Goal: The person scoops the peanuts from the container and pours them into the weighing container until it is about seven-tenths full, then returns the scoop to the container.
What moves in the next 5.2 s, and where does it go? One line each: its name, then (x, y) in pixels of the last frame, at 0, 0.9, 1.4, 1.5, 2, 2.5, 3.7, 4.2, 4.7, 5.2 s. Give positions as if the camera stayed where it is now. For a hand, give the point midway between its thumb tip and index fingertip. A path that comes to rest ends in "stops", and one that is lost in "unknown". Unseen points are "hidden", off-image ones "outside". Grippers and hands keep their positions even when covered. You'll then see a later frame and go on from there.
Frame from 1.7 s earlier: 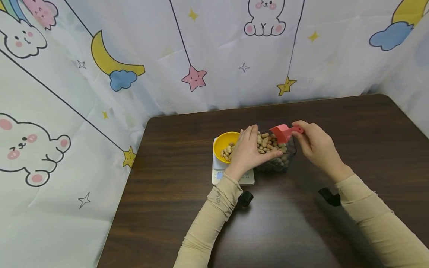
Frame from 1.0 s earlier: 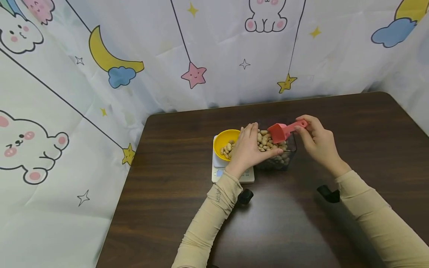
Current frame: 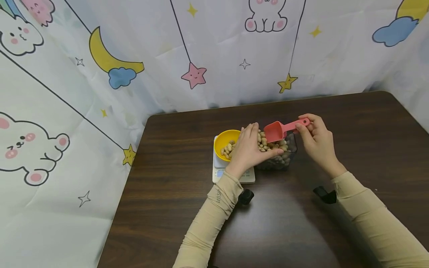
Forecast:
pink plastic scoop: (281, 130) (277, 135) (280, 134) (281, 134) (275, 134) (279, 135) (273, 121) (257, 123) (255, 126) (270, 118)
left hand: (271, 137) (271, 136) (271, 136) (271, 136) (271, 136) (271, 136) (251, 125) (234, 137) unknown
right hand: (301, 121) (298, 129) (304, 125) (305, 125) (298, 127) (306, 127) (301, 113) (282, 113) (277, 115) (295, 107)

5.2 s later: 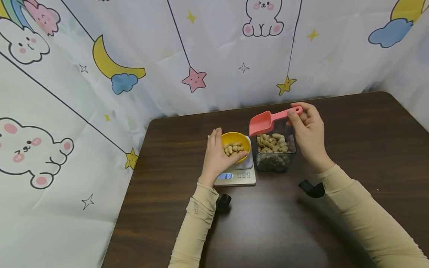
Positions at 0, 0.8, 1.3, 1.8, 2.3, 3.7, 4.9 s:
pink plastic scoop: (268, 120) (286, 123) (284, 131) (281, 134) (283, 136) (276, 138) (285, 138)
left hand: (234, 140) (265, 136) (269, 139) (269, 139) unknown
right hand: (292, 108) (306, 108) (300, 119) (297, 124) (303, 124) (297, 125) (308, 128)

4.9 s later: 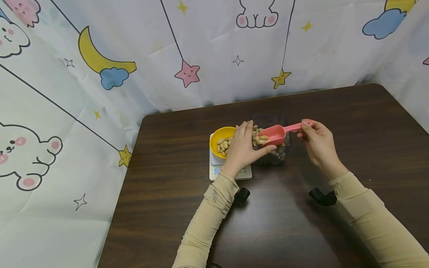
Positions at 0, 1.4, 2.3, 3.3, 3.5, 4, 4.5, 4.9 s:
pink plastic scoop: (280, 132) (269, 117) (250, 121) (246, 123) (248, 122) (267, 109) (286, 110) (282, 120)
right hand: (303, 122) (294, 106) (272, 109) (265, 110) (269, 108) (293, 94) (312, 94) (302, 105)

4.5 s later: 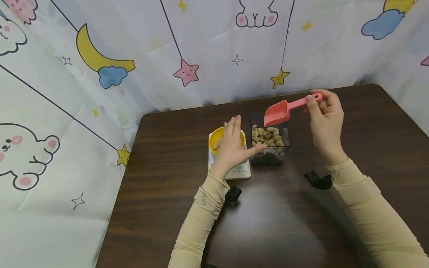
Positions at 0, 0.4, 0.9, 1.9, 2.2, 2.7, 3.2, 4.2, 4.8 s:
pink plastic scoop: (285, 109) (281, 120) (278, 123) (271, 129) stops
left hand: (253, 130) (262, 133) stops
right hand: (311, 94) (301, 104) (293, 111) (284, 122) (290, 118) (293, 115) (289, 117) (287, 117) (291, 115)

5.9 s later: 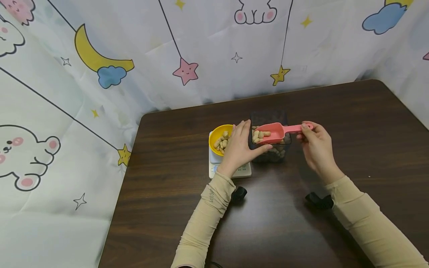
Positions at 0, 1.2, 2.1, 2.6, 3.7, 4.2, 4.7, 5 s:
pink plastic scoop: (279, 131) (254, 116) (245, 125) (245, 126) (281, 101) (292, 103) (286, 113) (284, 116)
left hand: (261, 132) (224, 128) (225, 141) (225, 141) (238, 124) (255, 122) unknown
right hand: (305, 123) (278, 104) (262, 111) (262, 111) (310, 86) (322, 89) (313, 99) (308, 104)

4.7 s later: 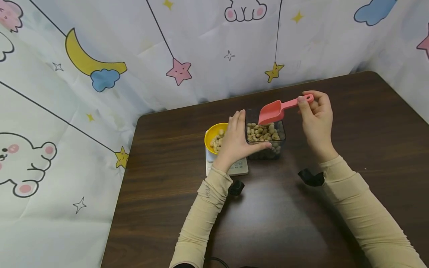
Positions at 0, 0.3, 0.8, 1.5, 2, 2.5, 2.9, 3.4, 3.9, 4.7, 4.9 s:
pink plastic scoop: (278, 109) (276, 113) (275, 120) (271, 123) (273, 120) (271, 125) (271, 125) (271, 126) stops
right hand: (304, 95) (300, 100) (292, 104) (285, 104) (279, 104) (281, 109) (282, 112) (285, 116) stops

